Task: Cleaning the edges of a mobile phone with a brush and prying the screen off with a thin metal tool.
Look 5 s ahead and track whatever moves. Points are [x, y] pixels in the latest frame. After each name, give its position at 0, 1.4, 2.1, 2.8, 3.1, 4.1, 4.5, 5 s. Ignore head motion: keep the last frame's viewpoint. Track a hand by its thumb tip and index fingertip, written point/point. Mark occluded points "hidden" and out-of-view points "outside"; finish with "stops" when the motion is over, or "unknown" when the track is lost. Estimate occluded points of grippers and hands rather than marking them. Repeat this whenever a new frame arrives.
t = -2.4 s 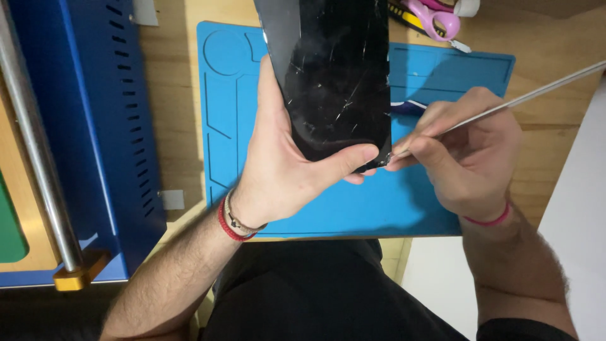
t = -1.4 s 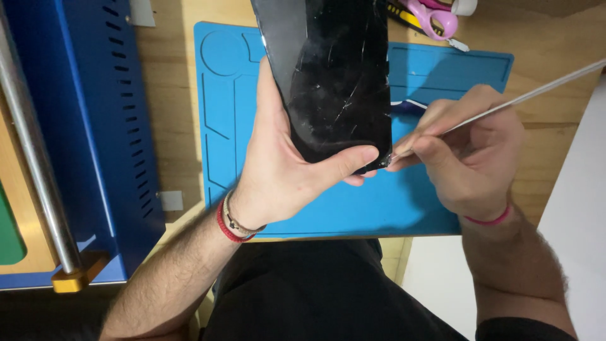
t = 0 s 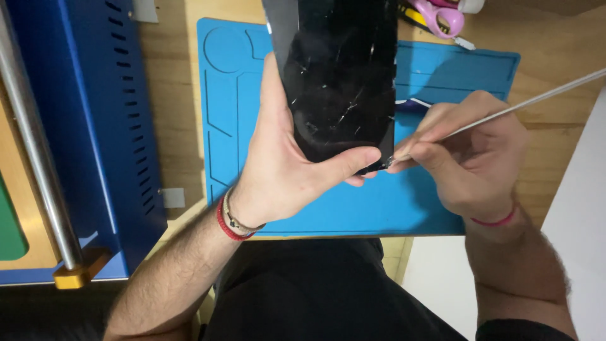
cracked black phone: [335, 68] [339, 70] [342, 73] [339, 71] [333, 70] [320, 66] [308, 68] [305, 69]
left hand: [378, 155]/[325, 66] [379, 159]/[325, 61] [377, 158]/[326, 63] [377, 160]/[325, 59] [378, 156]/[316, 55] [377, 145]/[305, 66] [375, 142]/[297, 67] [375, 141]/[297, 70]
right hand: [414, 143]/[430, 138] [418, 145]/[432, 140] [410, 148]/[422, 146] [415, 143]/[432, 138] [419, 142]/[430, 134] [414, 133]/[431, 127] [419, 129]/[433, 122] [418, 129]/[431, 121]

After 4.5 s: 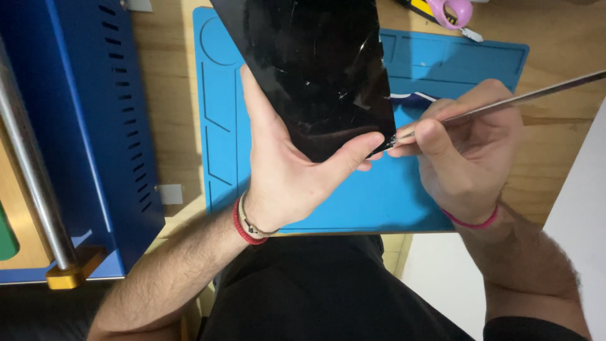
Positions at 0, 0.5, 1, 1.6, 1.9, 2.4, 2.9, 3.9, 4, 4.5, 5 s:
cracked black phone: [310, 59] [306, 60] [293, 56] [285, 53] [281, 57] [289, 53] [290, 53] [300, 54] [309, 56] [308, 54] [329, 57]
thin metal pry tool: [502, 104] [501, 102] [491, 95] [511, 104] [507, 106] [504, 102] [504, 102] [506, 102] [508, 103] [510, 115] [508, 100]
left hand: [380, 137]/[298, 58] [380, 136]/[298, 61] [379, 136]/[282, 66] [379, 134]/[287, 65] [381, 139]/[285, 70] [380, 136]/[286, 68] [380, 137]/[286, 69] [381, 137]/[286, 63] [380, 139]/[286, 58] [381, 139]/[295, 61] [381, 146]/[315, 69]
right hand: [425, 123]/[439, 116] [424, 123]/[437, 115] [427, 111]/[434, 113] [435, 113]/[443, 112] [435, 112]/[440, 113] [431, 113]/[440, 114] [429, 113]/[439, 114] [424, 118]/[443, 114] [426, 121]/[443, 115] [429, 128]/[433, 125] [410, 131]/[429, 130]

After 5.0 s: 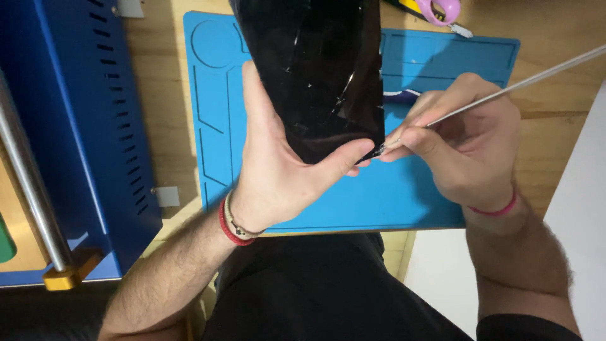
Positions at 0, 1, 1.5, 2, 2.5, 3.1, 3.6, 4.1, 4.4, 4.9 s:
cracked black phone: [315, 59] [315, 58] [326, 60] [320, 58] [286, 53] [298, 59] [305, 57] [302, 54] [304, 54] [296, 51]
thin metal pry tool: [494, 96] [489, 91] [482, 85] [490, 75] [461, 207] [452, 226] [466, 219] [428, 136] [451, 125] [504, 78]
purple and white toothbrush: [407, 96] [407, 96] [407, 96] [407, 96] [407, 96] [407, 96] [407, 96] [395, 99] [415, 110] [415, 110]
left hand: [370, 144]/[302, 71] [370, 142]/[300, 66] [370, 142]/[313, 74] [368, 140]/[297, 67] [349, 132]/[267, 43] [353, 132]/[280, 47] [355, 133]/[287, 43] [357, 134]/[287, 47] [359, 134]/[288, 45] [356, 131]/[284, 40]
right hand: [401, 129]/[418, 127] [399, 126]/[421, 120] [392, 134]/[412, 129] [401, 125]/[420, 124] [408, 161]/[426, 165] [407, 187]/[415, 180] [409, 176]/[417, 168] [401, 83]/[405, 96] [425, 77]/[415, 94] [440, 55]/[436, 59]

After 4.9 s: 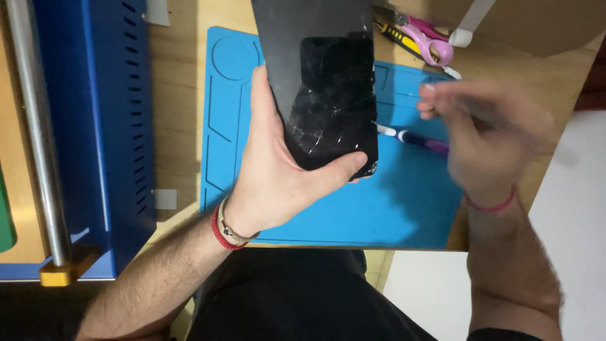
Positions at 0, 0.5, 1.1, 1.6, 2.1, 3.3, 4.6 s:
cracked black phone: [319, 76] [325, 82] [328, 86] [314, 90] [305, 87] [282, 75] [286, 72]
thin metal pry tool: [492, 118] [431, 265] [420, 252] [407, 247] [403, 238] [501, 116] [458, 140]
left hand: [365, 152]/[309, 65] [365, 155]/[311, 72] [363, 160]/[314, 78] [364, 160]/[310, 87] [362, 158]/[304, 97] [351, 143]/[284, 93] [355, 142]/[293, 84]
right hand: [439, 93]/[435, 96] [398, 213]/[394, 201] [394, 205]/[392, 202] [394, 203]/[391, 194] [394, 196]/[389, 188] [442, 91]/[456, 86] [430, 128]/[418, 124]

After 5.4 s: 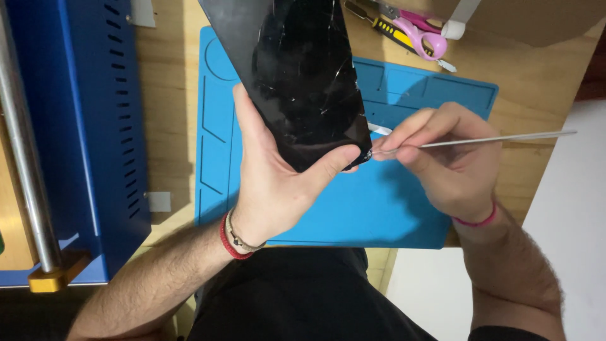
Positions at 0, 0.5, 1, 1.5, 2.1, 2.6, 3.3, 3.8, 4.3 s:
cracked black phone: [289, 72] [297, 74] [309, 76] [316, 80] [311, 73] [277, 50] [283, 58] [302, 63] [303, 63]
thin metal pry tool: [473, 141] [473, 143] [464, 130] [457, 129] [455, 124] [434, 140] [477, 124] [476, 145] [476, 142]
left hand: [358, 148]/[289, 83] [358, 148]/[290, 80] [360, 153]/[291, 84] [361, 159]/[307, 91] [360, 153]/[301, 83] [345, 137]/[269, 70] [353, 145]/[283, 78] [367, 154]/[305, 89] [366, 149]/[305, 88]
right hand: [403, 152]/[411, 146] [394, 153]/[407, 148] [391, 157]/[404, 152] [388, 161]/[401, 155] [393, 160]/[404, 154] [400, 110]/[393, 97] [444, 118]/[432, 116] [408, 155]/[428, 146] [407, 151]/[429, 143]

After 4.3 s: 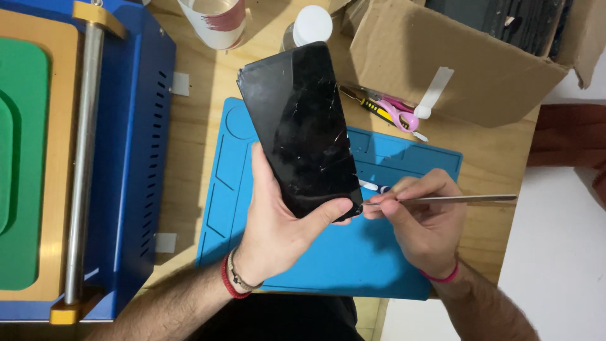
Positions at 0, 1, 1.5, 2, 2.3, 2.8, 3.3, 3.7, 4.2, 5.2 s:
cracked black phone: [301, 133] [304, 131] [308, 134] [313, 137] [310, 135] [310, 135] [316, 136] [312, 135] [306, 133] [302, 131]
thin metal pry tool: [439, 200] [438, 198] [436, 192] [433, 190] [434, 189] [434, 191] [434, 191] [428, 190] [441, 199] [446, 212]

